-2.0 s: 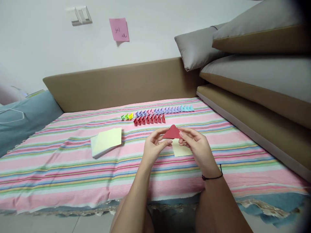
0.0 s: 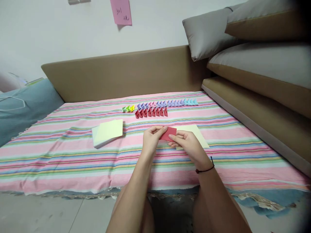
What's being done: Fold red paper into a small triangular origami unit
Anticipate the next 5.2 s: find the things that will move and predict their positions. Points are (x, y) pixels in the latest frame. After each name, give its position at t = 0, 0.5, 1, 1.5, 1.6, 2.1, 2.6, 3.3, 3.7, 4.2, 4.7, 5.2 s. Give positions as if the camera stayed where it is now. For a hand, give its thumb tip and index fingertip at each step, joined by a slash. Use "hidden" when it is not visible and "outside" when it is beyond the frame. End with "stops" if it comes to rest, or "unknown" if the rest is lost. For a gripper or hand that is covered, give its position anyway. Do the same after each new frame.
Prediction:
red folded origami paper: (169, 135) (169, 137) (169, 140) (171, 128) (172, 127) (172, 140) (166, 165) stops
left hand: (168, 127)/(167, 130) (173, 132)/(171, 134) (170, 130)/(169, 135) (176, 132)/(172, 128) (178, 133)/(173, 130) (172, 138)/(169, 139) (162, 158)/(163, 161) (170, 173)/(169, 159) (172, 176)/(170, 159) (171, 176)/(170, 168) (168, 173)/(170, 167) (166, 170)/(169, 166)
right hand: (168, 135)/(170, 138) (171, 135)/(173, 133) (172, 137)/(172, 138) (176, 131)/(176, 131) (177, 129)/(178, 130) (173, 137)/(174, 135) (169, 160)/(169, 161) (170, 168)/(166, 162) (172, 164)/(166, 161) (171, 177)/(166, 163) (173, 168)/(168, 167) (174, 167)/(169, 166)

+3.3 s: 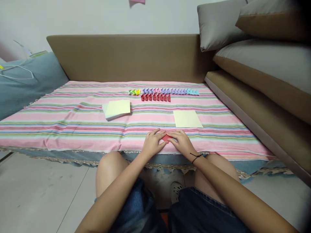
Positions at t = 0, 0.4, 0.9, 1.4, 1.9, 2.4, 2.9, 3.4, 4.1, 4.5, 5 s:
left hand: (168, 141)/(168, 133) (169, 144)/(168, 133) (168, 143)/(168, 139) (167, 141)/(169, 137) (165, 139)/(168, 136) (165, 139)/(168, 136) (164, 139)/(168, 135) (163, 136)/(165, 132) (163, 135)/(162, 132) (165, 137)/(166, 135) (167, 142)/(167, 134)

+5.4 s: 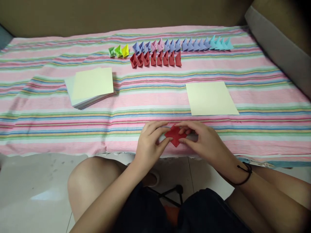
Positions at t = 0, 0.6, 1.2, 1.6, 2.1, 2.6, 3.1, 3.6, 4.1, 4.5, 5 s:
left hand: (172, 137)/(172, 131) (169, 140)/(170, 134) (165, 145)/(169, 139) (165, 145)/(168, 137) (165, 145)/(169, 137) (165, 144)/(168, 137) (169, 148)/(174, 139) (167, 144)/(171, 138) (170, 145)/(171, 131) (169, 138)/(174, 131) (160, 136)/(170, 142)
right hand: (182, 137)/(175, 128) (180, 143)/(173, 140) (181, 145)/(173, 141) (183, 146)/(174, 142) (185, 147)/(175, 142) (186, 148)/(172, 143) (183, 149)/(171, 144) (185, 149)/(171, 143) (189, 148)/(172, 146) (190, 145)/(179, 135) (187, 145)/(175, 140)

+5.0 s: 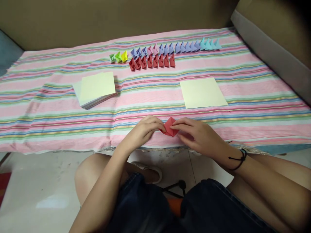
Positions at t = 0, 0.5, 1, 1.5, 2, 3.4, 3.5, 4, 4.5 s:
left hand: (158, 128)/(167, 133) (164, 129)/(167, 132) (168, 131)/(170, 134) (165, 141)/(170, 136) (163, 143)/(172, 136) (163, 143)/(167, 135) (163, 143)/(167, 135) (161, 137)/(164, 132) (163, 128)/(164, 127)
right hand: (182, 134)/(171, 131) (181, 134)/(170, 131) (179, 132)/(171, 132) (180, 132)/(173, 132) (182, 137)/(169, 132) (183, 142)/(171, 136) stops

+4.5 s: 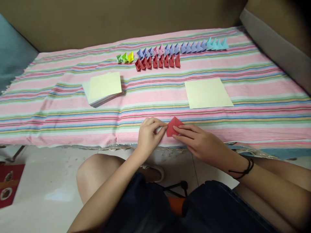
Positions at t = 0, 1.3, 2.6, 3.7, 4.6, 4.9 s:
left hand: (166, 127)/(168, 126) (167, 128)/(167, 126) (172, 126)/(174, 128) (176, 128)/(176, 131) (165, 124)/(170, 122) (171, 141)/(179, 131)
right hand: (187, 141)/(174, 136) (186, 142)/(173, 137) (189, 142)/(177, 125) (190, 138)/(178, 128) (188, 141)/(173, 134) (187, 142)/(173, 137)

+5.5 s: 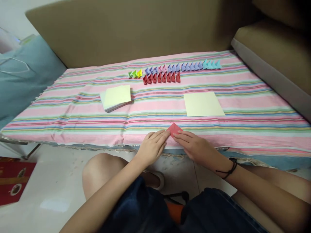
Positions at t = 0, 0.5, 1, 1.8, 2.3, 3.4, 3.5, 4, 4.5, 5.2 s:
red folded origami paper: (174, 129) (174, 130) (175, 132) (175, 132) (175, 131) (179, 130) (180, 130) (183, 129) (186, 131) (182, 128)
left hand: (166, 143)/(172, 133) (168, 142)/(174, 132) (167, 137)/(169, 133) (171, 130)/(174, 129) (170, 127)/(169, 129) (174, 129)/(174, 124) (175, 129)/(174, 123) (178, 129)/(178, 126) (181, 129)/(180, 123) (181, 128)/(183, 127)
right hand: (186, 145)/(172, 139) (185, 146)/(172, 140) (186, 145)/(173, 141) (179, 130)/(176, 129) (177, 126)/(177, 123) (181, 126)/(182, 115) (182, 126)/(183, 117) (188, 125)/(188, 124) (187, 127)/(196, 126) (185, 131)/(193, 127)

